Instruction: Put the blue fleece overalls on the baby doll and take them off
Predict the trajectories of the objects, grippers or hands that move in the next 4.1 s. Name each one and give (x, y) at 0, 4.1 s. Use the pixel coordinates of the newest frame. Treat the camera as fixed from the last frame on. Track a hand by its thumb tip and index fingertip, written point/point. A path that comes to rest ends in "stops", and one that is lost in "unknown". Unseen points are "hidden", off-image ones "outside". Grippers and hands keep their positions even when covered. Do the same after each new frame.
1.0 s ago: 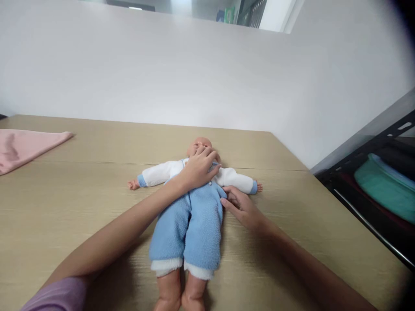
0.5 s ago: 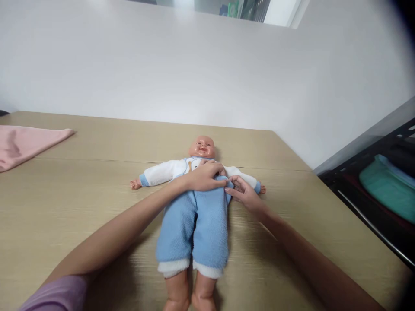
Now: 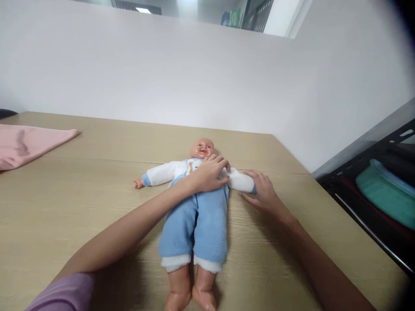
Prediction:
baby doll: (198, 197) (175, 190)
blue fleece overalls: (196, 213) (171, 199)
left hand: (227, 177)/(229, 171) (185, 137)/(189, 139)
right hand: (242, 190)/(243, 174) (220, 198)/(219, 196)

